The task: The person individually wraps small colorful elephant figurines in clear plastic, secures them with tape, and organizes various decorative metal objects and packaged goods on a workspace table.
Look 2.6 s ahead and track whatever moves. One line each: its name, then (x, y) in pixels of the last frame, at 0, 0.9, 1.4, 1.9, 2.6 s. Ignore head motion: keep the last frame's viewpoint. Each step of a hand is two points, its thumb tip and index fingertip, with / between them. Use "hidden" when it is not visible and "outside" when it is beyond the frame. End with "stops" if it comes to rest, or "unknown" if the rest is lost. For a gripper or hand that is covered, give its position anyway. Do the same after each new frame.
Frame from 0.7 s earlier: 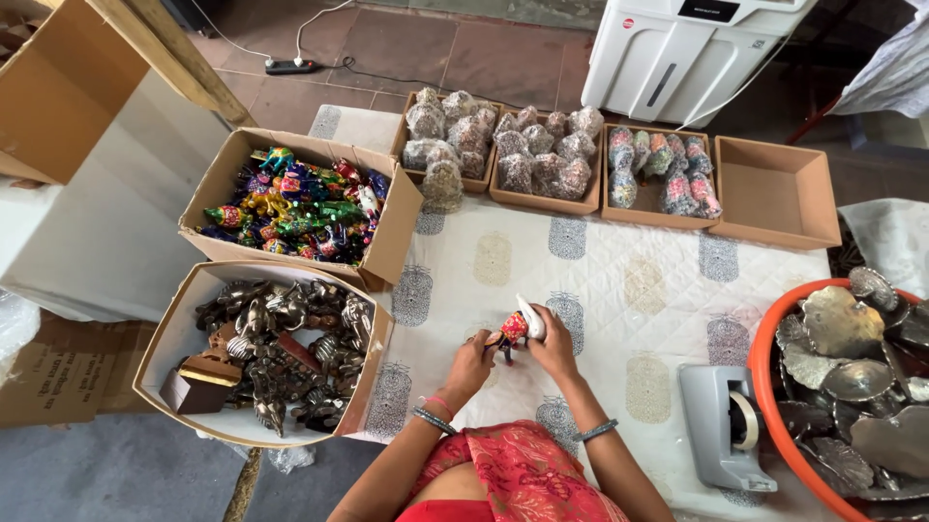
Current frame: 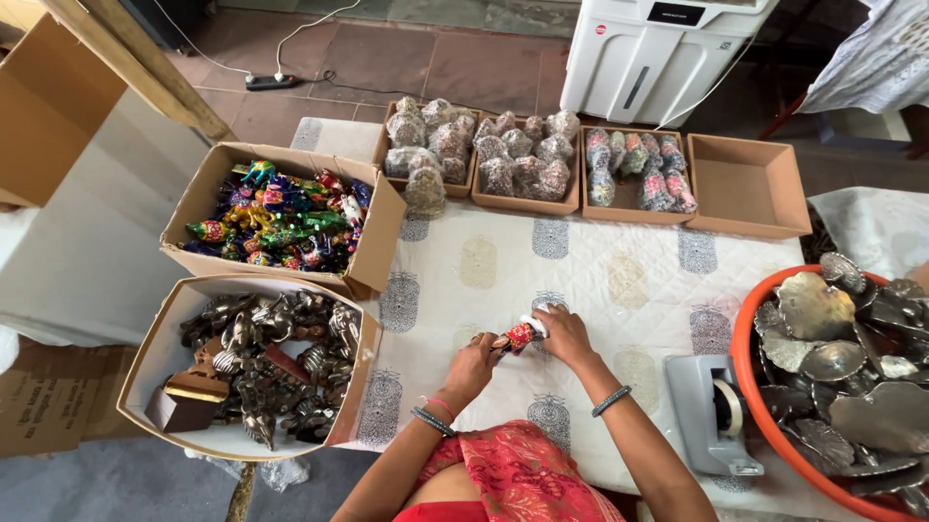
red and dark blue painted animal figurine: (518, 336) (480, 326) (479, 326) (478, 325) (497, 325)
small white cloth: (536, 323) (508, 331) (502, 320) (523, 319) (517, 341)
left hand: (497, 351)/(495, 341) (464, 344)/(466, 345) (463, 346)/(465, 349) (465, 342)/(464, 347) (484, 343)/(480, 323)
right hand: (544, 337)/(533, 313) (528, 342)/(505, 317) (510, 336)/(494, 316) (537, 336)/(526, 310) (515, 356)/(521, 328)

